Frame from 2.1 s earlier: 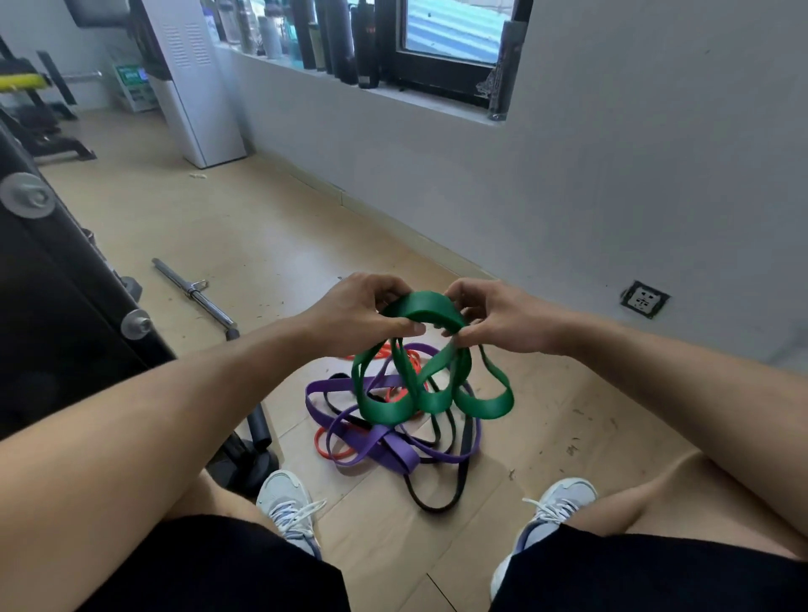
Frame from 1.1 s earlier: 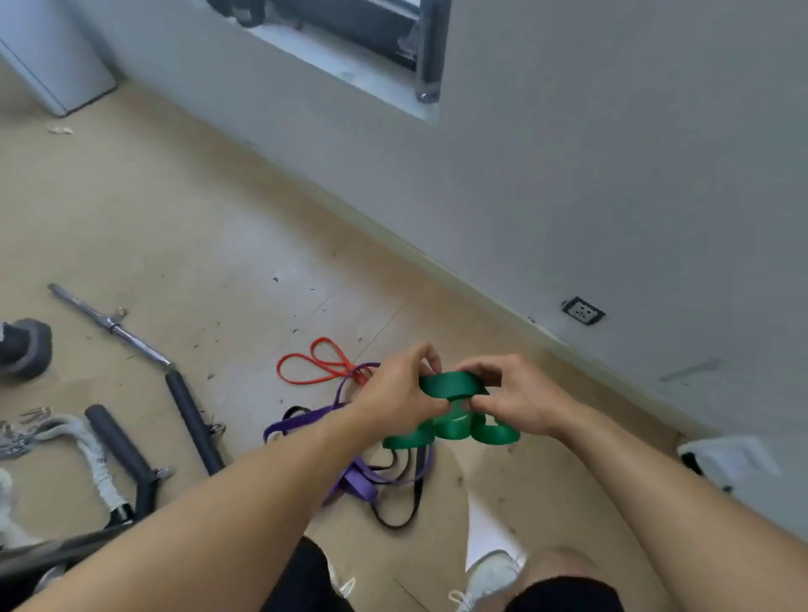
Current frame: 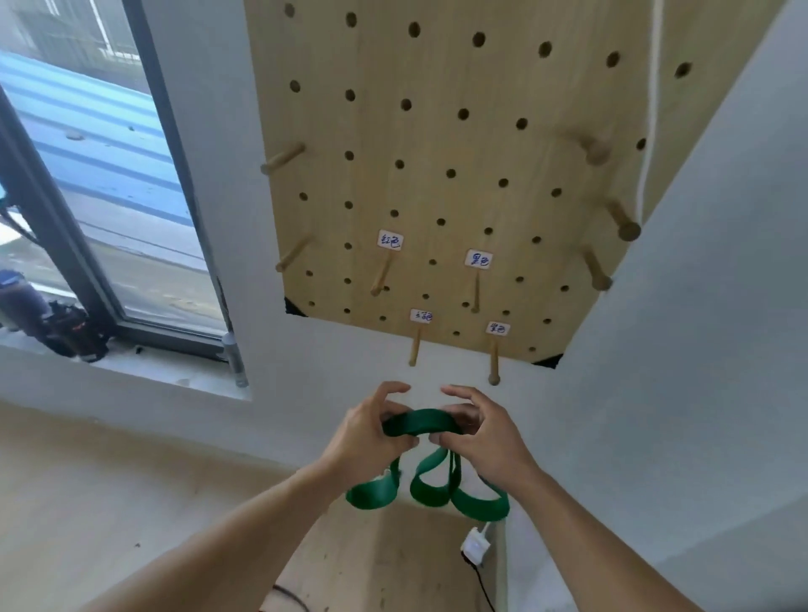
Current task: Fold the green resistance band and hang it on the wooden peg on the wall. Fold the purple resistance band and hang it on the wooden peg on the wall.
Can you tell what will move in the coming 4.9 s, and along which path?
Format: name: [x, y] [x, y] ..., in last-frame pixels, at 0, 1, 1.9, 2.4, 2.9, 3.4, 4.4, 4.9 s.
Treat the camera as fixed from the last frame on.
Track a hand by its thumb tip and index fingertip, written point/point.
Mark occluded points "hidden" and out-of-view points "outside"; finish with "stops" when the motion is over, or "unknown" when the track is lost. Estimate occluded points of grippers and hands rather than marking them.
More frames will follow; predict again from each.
green resistance band: [427, 452] [409, 385] [406, 366] [399, 364] [401, 362] stops
left hand: [417, 440]/[411, 391] [413, 393]/[398, 351] [428, 380]/[418, 331] [423, 378]/[409, 332] [385, 405]/[380, 371] [278, 524]/[266, 499] outside outside
right hand: [430, 442]/[437, 393] [414, 358]/[421, 337] [419, 339]/[419, 329] [420, 338]/[419, 331] [417, 343]/[413, 329] [323, 489]/[310, 479] outside outside

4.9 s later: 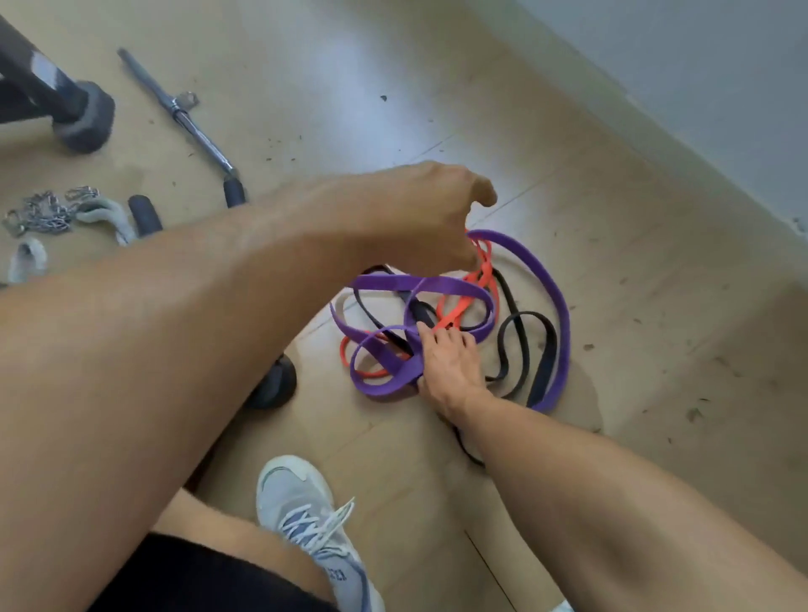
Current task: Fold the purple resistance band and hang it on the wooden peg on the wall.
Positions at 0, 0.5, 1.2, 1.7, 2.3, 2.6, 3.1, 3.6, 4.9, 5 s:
purple resistance band: [417, 326] [479, 288] [555, 291] [539, 351] [522, 334] [519, 336] [529, 347] [533, 357] [541, 371] [538, 382]
left hand: [480, 251]/[490, 189] [438, 368]/[446, 266] [545, 307]/[604, 205] [536, 231]/[615, 218] [312, 321]/[345, 300] [404, 331]/[383, 318] [461, 253]/[412, 278] [575, 213]/[516, 261] [592, 416]/[599, 239] [589, 410]/[598, 266]
right hand: [425, 372]/[424, 324] [522, 289]/[516, 246] [616, 231]/[654, 104] [544, 339]/[550, 299] [614, 368]/[624, 313] [628, 376]/[615, 290] [626, 319]/[630, 321] [524, 402]/[522, 301] [578, 388]/[564, 320] [596, 403]/[575, 342]

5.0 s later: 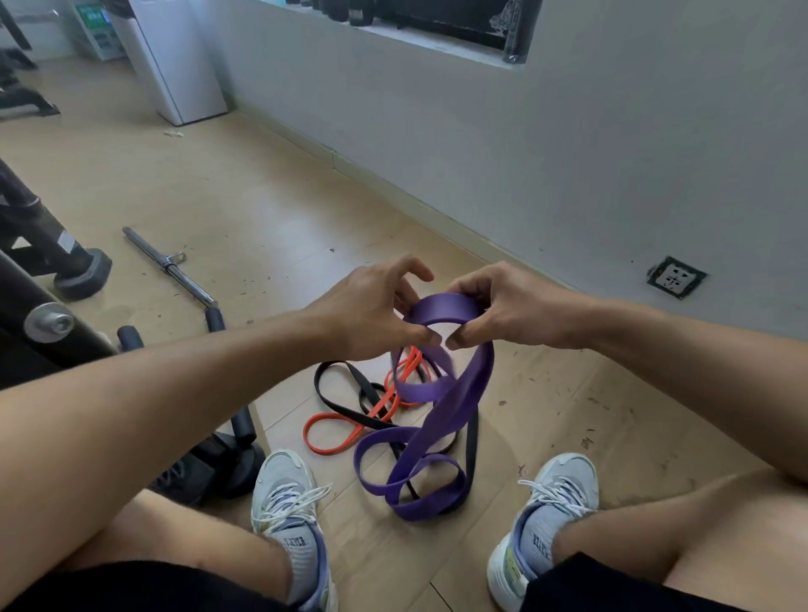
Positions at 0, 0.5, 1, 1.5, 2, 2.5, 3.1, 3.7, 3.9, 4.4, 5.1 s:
purple resistance band: [448, 391] [439, 383] [440, 358] [447, 391] [425, 367] [433, 360] [423, 302] [418, 359] [425, 346] [426, 316] [422, 328]
left hand: [441, 342]/[436, 287] [445, 286]/[424, 265] [383, 315]/[361, 304] [446, 333]/[429, 300] [434, 281]/[412, 249] [460, 250]/[398, 234] [414, 290]/[386, 273] [464, 292]/[415, 287] [466, 263]/[420, 265] [409, 240]/[392, 239] [422, 289]/[407, 265]
right hand: [448, 344]/[435, 320] [449, 356]/[446, 342] [468, 307]/[470, 272] [442, 317]/[443, 279] [436, 360]/[425, 344] [431, 357]/[433, 345] [470, 284]/[479, 265] [442, 357]/[435, 341] [430, 358]/[437, 346] [458, 306]/[461, 280] [444, 290]/[448, 252]

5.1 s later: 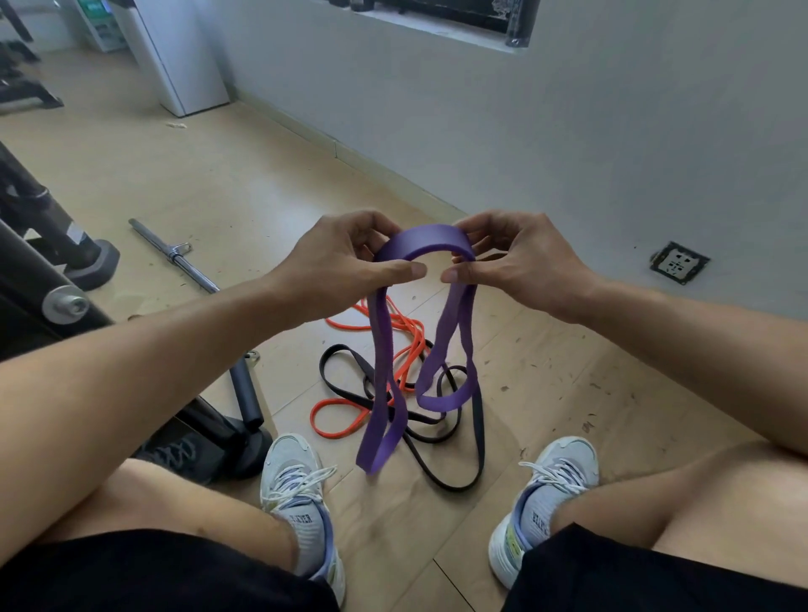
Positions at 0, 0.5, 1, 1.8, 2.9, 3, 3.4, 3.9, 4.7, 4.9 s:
purple resistance band: [423, 309] [427, 330] [429, 320] [492, 382] [405, 351] [406, 351] [415, 349] [412, 351] [398, 350] [399, 342]
left hand: [423, 270]/[408, 248] [467, 241]/[463, 203] [406, 206]/[401, 149] [372, 330]/[366, 278] [417, 328]/[414, 307] [413, 321]/[413, 301] [395, 313]/[404, 294] [392, 320]/[402, 301] [396, 320]/[398, 276] [396, 317]/[400, 274]
right hand: [444, 272]/[448, 235] [398, 343]/[397, 315] [417, 360]/[426, 344] [463, 357]/[447, 331] [428, 328]/[425, 305] [427, 319]/[420, 304] [432, 330]/[424, 317] [439, 339]/[436, 328] [410, 331]/[403, 302] [420, 312]/[409, 289]

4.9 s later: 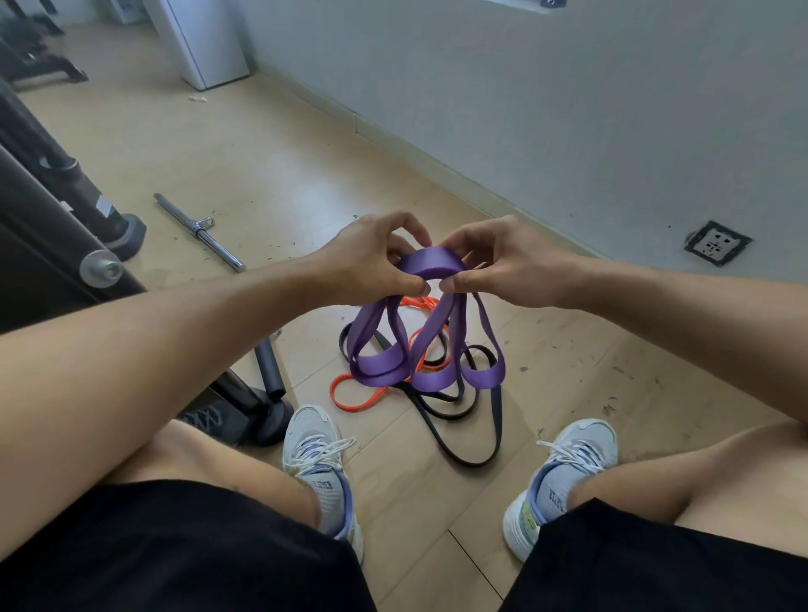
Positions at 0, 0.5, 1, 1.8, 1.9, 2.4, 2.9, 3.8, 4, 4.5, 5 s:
purple resistance band: [423, 315] [455, 285] [461, 293] [483, 280] [491, 293] [483, 290] [574, 162] hidden hidden hidden hidden
left hand: [421, 291]/[426, 246] [430, 310]/[428, 294] [456, 297]/[443, 263] [477, 271]/[463, 230] [477, 297]/[472, 259] [457, 304]/[466, 282] [538, 199]/[543, 182] unknown
right hand: [446, 286]/[435, 262] [483, 231]/[470, 210] [481, 251]/[468, 227] [520, 245]/[507, 225] [528, 243]/[514, 224] [508, 280]/[512, 277] [604, 138]/[587, 128] unknown

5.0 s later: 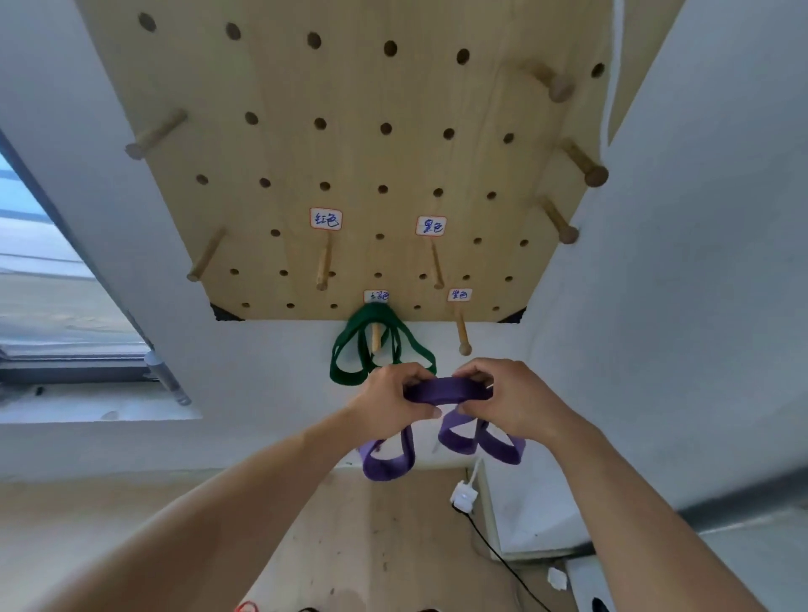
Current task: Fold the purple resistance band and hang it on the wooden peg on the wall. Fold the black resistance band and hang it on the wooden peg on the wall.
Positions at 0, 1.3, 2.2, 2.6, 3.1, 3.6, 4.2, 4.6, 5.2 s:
purple resistance band: [442, 414] [429, 372] [426, 357] [427, 357] [432, 355] [445, 344] [445, 344] hidden hidden
left hand: [435, 415]/[436, 389] [450, 357]/[445, 334] [453, 343]/[450, 318] [448, 341]/[447, 318] [414, 378]/[414, 352] [298, 479]/[295, 450] outside outside outside
right hand: [462, 410]/[452, 382] [464, 331]/[464, 314] [462, 317]/[468, 314] [460, 316]/[471, 320] [464, 319]/[460, 312] [339, 399]/[331, 388] outside outside outside

